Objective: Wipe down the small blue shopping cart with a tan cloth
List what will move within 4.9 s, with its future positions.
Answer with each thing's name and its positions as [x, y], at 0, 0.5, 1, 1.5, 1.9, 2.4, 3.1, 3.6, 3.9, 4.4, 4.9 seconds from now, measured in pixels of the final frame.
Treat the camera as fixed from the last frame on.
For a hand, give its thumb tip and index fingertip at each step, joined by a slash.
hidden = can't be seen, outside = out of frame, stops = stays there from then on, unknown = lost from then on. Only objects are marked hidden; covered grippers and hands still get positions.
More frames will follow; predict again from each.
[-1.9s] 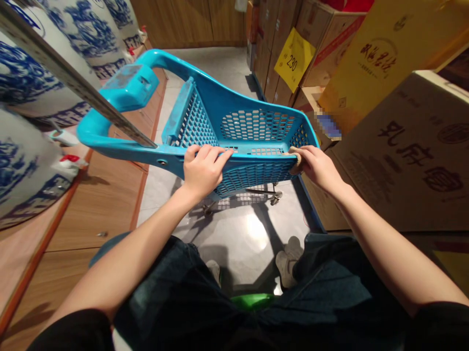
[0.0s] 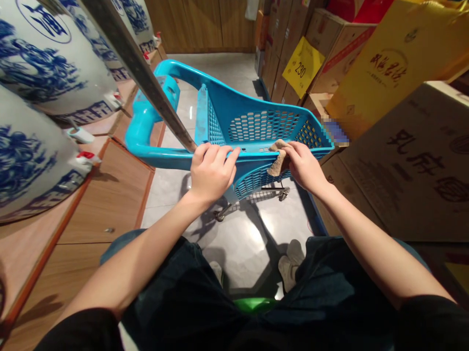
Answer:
tan cloth: [278, 157] [284, 158] [275, 158] [275, 158] [285, 158] [289, 156] [272, 158] [271, 159] [293, 158] [305, 155] [298, 156]
left hand: [233, 160]/[241, 151] [242, 172]/[251, 158] [245, 175]/[254, 159] [244, 170]/[252, 160] [244, 170]/[252, 160] [244, 170]/[253, 161] [238, 165]/[247, 158] [240, 167]/[248, 158] stops
right hand: [292, 156]/[283, 151] [293, 154]/[284, 151] [286, 157]/[279, 152] [285, 158]/[279, 151] [291, 157]/[285, 151] [295, 155]/[289, 150] [284, 161]/[278, 155] [284, 161]/[276, 154] [301, 154]/[295, 150] [312, 152]/[305, 148] [307, 154]/[300, 150]

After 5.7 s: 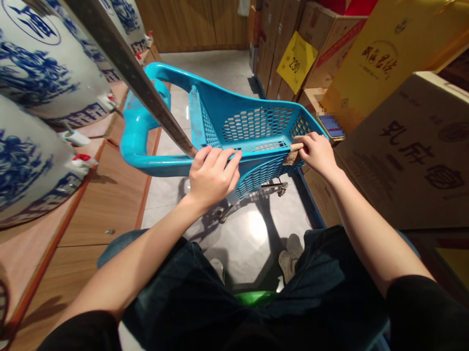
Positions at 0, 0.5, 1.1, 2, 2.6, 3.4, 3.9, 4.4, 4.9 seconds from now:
tan cloth: [294, 152] [286, 153] [281, 153] [272, 157] [271, 157] [253, 159] stops
right hand: [300, 148]/[293, 146] [292, 150]/[286, 148] [286, 151]/[280, 148] [280, 154]/[271, 148] [280, 154]/[272, 147] [269, 160]/[256, 149] [270, 158]/[257, 150] [265, 159]/[254, 151] [262, 164]/[252, 142]

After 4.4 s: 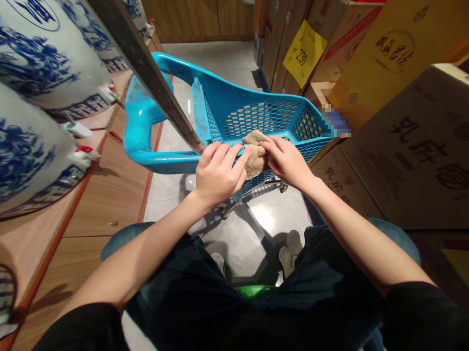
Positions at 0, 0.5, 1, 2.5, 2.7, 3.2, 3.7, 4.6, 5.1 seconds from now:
small blue shopping cart: [237, 129] [236, 130] [238, 132] [241, 138] [241, 138] [240, 138] [241, 138] [237, 140] [237, 140]
tan cloth: [255, 154] [255, 153] [248, 144] [217, 162] [216, 160] [215, 157] [223, 159] stops
left hand: [242, 166]/[251, 152] [245, 168]/[254, 148] [260, 174]/[267, 152] [219, 143]/[221, 146] [224, 152]/[227, 149] [212, 148]/[216, 146] [220, 152]/[227, 146] stops
right hand: [269, 155]/[258, 146] [266, 160]/[256, 137] [262, 161]/[254, 130] [263, 168]/[266, 170] stops

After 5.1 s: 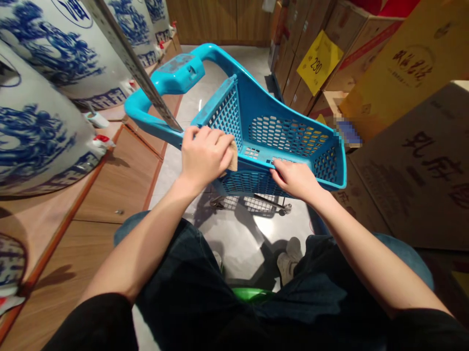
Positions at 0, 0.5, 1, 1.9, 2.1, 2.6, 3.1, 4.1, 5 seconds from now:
small blue shopping cart: [248, 140] [248, 140] [247, 137] [245, 137] [246, 137] [246, 136] [245, 137] [245, 136] [238, 139]
tan cloth: [233, 156] [234, 157] [245, 162] [247, 149] [225, 153] [239, 161] [244, 163] [247, 161] [234, 161]
left hand: [229, 147]/[235, 143] [233, 151]/[240, 144] [241, 153]/[248, 149] [247, 158]/[254, 153] [228, 144]/[235, 138] [238, 155]/[247, 146] [241, 156]/[248, 148] [231, 149]/[238, 143] [229, 146]/[234, 141]
right hand: [272, 171]/[275, 172] [272, 171]/[275, 172] [278, 166]/[280, 169] [278, 166]/[279, 168] [278, 165]/[279, 168] [278, 165]/[279, 168] [276, 166]/[270, 155] [258, 164]/[247, 156] [244, 160]/[243, 161]

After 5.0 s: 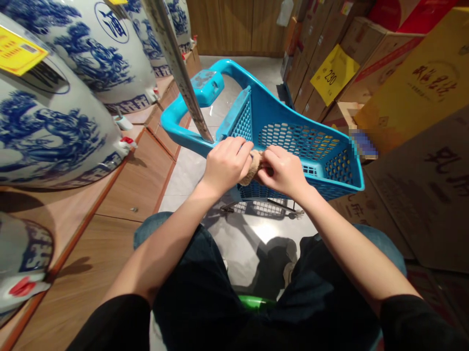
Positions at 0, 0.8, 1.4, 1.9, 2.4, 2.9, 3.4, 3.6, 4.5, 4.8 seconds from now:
tan cloth: [251, 167] [251, 164] [251, 167] [257, 168] [255, 162] [258, 156] [260, 161] [272, 170] [263, 168] [274, 170]
right hand: [260, 166]/[259, 167] [261, 177]/[248, 169] [262, 180]/[250, 169] [265, 183]/[256, 171] [262, 183]/[252, 170] [269, 179]/[254, 172] [274, 174]/[258, 162] [279, 172]/[279, 169] [271, 173]/[266, 166] [277, 172]/[274, 170]

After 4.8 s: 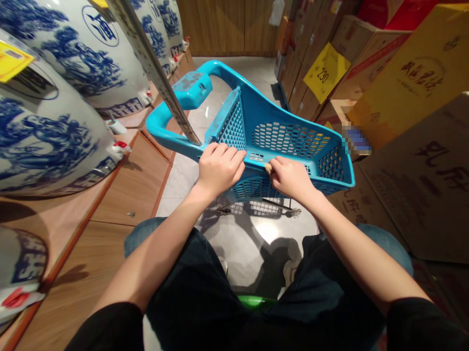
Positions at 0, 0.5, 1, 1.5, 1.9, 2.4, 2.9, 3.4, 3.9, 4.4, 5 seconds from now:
small blue shopping cart: [251, 146] [251, 146] [251, 145] [251, 143] [253, 143] [256, 144] [247, 143] [237, 146] [237, 144] [243, 147] [242, 144]
tan cloth: [269, 170] [270, 171] [272, 176] [288, 177] [297, 177] [295, 168] [286, 165] [276, 165] [265, 166] [277, 169] [274, 167]
left hand: [240, 160]/[244, 157] [241, 160]/[245, 157] [239, 161]/[245, 157] [244, 163]/[246, 158] [249, 162]/[250, 157] [250, 156]/[245, 157] [231, 159]/[239, 155] [220, 162]/[225, 159] [237, 156]/[235, 161] [219, 162]/[234, 160] [228, 161]/[239, 157]
right hand: [272, 171]/[270, 169] [272, 170]/[269, 169] [278, 174]/[269, 170] [294, 178]/[289, 177] [306, 173]/[297, 166] [302, 164]/[299, 167] [292, 162]/[290, 165] [282, 161]/[281, 165] [273, 164]/[267, 162] [288, 164]/[285, 166] [287, 165]/[277, 158]

